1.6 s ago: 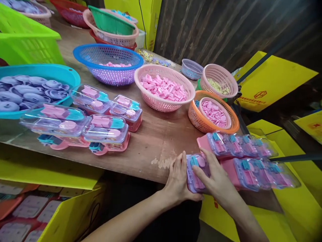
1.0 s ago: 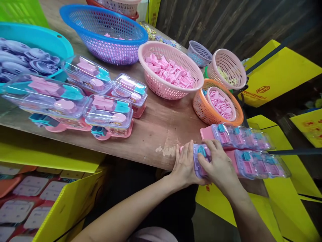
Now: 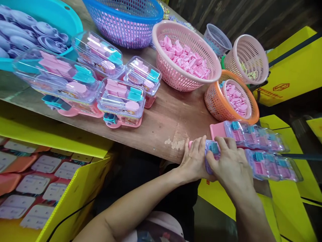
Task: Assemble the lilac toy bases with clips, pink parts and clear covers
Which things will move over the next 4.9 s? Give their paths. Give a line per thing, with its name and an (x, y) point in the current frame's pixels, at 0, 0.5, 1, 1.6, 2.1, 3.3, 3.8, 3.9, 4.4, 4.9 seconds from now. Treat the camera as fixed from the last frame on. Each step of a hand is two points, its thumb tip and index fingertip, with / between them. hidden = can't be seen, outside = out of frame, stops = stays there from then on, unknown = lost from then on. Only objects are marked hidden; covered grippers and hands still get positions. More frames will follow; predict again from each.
pink and lilac toy with clear cover: (210, 156) (208, 150) (207, 148) (210, 147) hidden (207, 107) stops
pink and lilac toy with clear cover: (122, 104) (122, 104) (122, 104) (122, 104) (122, 104) (126, 101) (176, 134) (198, 144) (210, 151) (219, 153)
pink and lilac toy with clear cover: (229, 132) (229, 132) (229, 132) (229, 132) (225, 131) (225, 125) stops
left hand: (220, 179)/(207, 136) (214, 164)/(208, 137) (216, 166)/(212, 141) (210, 163)/(201, 127) unknown
right hand: (212, 151)/(215, 139) (210, 150)/(212, 143) (212, 149)/(211, 147) (215, 145)/(219, 131) (227, 122)/(237, 115) (232, 125)/(247, 116) (200, 144)/(207, 128) (211, 142)/(212, 127) (215, 141)/(215, 128) (225, 147)/(227, 134)

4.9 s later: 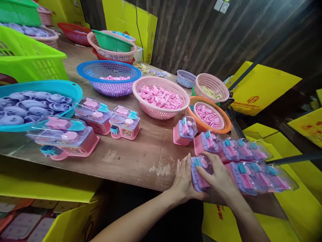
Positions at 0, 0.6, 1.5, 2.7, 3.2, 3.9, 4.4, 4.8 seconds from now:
pink and lilac toy with clear cover: (201, 173) (200, 172) (198, 172) (195, 164) (195, 163) (200, 172) (215, 171) (220, 171)
pink and lilac toy with clear cover: (125, 122) (125, 122) (125, 122) (125, 122) (125, 122) (125, 122) (129, 123) (171, 168)
left hand: (208, 199)/(190, 154) (210, 196)/(192, 155) (207, 197)/(193, 156) (202, 180)/(195, 155) (199, 172)/(199, 158) (208, 199)/(192, 154) (136, 118)/(134, 106) (174, 184)/(173, 144)
right hand: (200, 165)/(201, 153) (200, 164)/(200, 154) (199, 166)/(196, 154) (195, 164)/(193, 157) (189, 160)/(193, 158) (199, 165)/(198, 153) (212, 163)/(214, 152) (180, 157)/(181, 144)

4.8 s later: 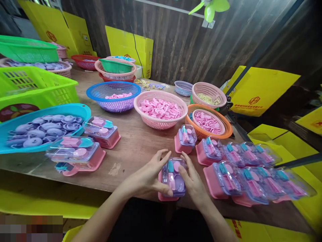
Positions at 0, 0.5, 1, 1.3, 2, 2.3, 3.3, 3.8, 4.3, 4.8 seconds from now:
pink and lilac toy with clear cover: (173, 178) (189, 180) (193, 181) (191, 181) (191, 181) (192, 181) (188, 174) (189, 173) (191, 173) (172, 154)
left hand: (175, 194)/(173, 154) (201, 210)/(178, 162) (205, 207)/(179, 162) (203, 204)/(179, 163) (201, 204)/(180, 162) (200, 202)/(182, 163) (195, 193)/(185, 165) (195, 191)/(187, 166) (198, 198)/(183, 163) (168, 172)/(162, 141)
right hand: (180, 167)/(181, 154) (184, 171)/(186, 158) (186, 172)/(188, 161) (185, 173)/(185, 162) (183, 175)/(182, 165) (184, 175)/(182, 166) (179, 176)/(180, 169) (177, 173)/(180, 172) (182, 175)/(182, 170) (170, 163)/(170, 147)

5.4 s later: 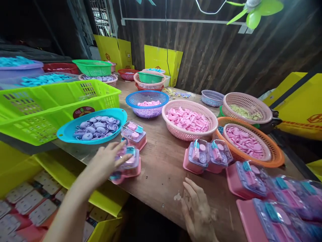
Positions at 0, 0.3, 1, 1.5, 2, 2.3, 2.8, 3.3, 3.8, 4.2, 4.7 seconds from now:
pink and lilac toy with clear cover: (126, 163) (200, 195) (223, 212) (220, 212) (219, 212) (216, 209) (211, 199) stops
left hand: (132, 154)/(130, 142) (200, 218)/(196, 172) outside/(210, 183) outside/(209, 183) outside/(207, 182) outside/(210, 185) (227, 235)/(209, 185) (226, 233)/(212, 189) (224, 227)/(213, 191) (227, 231)/(213, 190) (230, 238)/(211, 188)
right hand: (185, 200)/(185, 183) (208, 199)/(210, 179) (218, 197)/(217, 183) (216, 197)/(215, 184) (217, 203)/(216, 188) (214, 203)/(213, 190) (212, 203)/(211, 193) (210, 201)/(212, 198) (209, 199)/(212, 197) (207, 198)/(209, 196) (210, 200)/(210, 196)

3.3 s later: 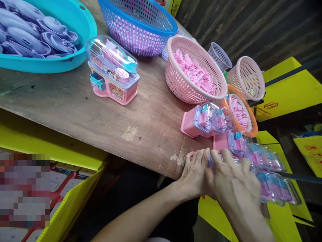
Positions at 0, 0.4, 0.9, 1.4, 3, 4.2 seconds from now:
pink and lilac toy with clear cover: (211, 161) (211, 161) (211, 161) (212, 161) (220, 144) (220, 144)
pink and lilac toy with clear cover: (113, 70) (113, 70) (113, 70) (113, 70) (137, 116) (203, 160)
left hand: (220, 186)/(214, 153) (220, 182)/(215, 155) (221, 184)/(215, 155) (222, 189)/(212, 152) (151, 83)/(142, 82) (214, 186)/(202, 145)
right hand: (215, 165)/(216, 162) (214, 163)/(215, 161) (213, 163)/(214, 160) (214, 164)/(214, 160) (214, 156)/(220, 137) (212, 158)/(213, 147)

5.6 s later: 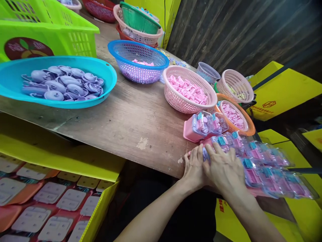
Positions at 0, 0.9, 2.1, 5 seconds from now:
pink and lilac toy with clear cover: (218, 143) (218, 143) (220, 149) outside
pink and lilac toy with clear cover: (206, 155) (210, 162) (209, 161) outside
left hand: (215, 174)/(205, 146) (221, 185)/(203, 145) (228, 158)/(205, 145) outside/(319, 214)
right hand: (210, 158)/(206, 149) (208, 156)/(205, 148) (234, 152)/(233, 139) outside

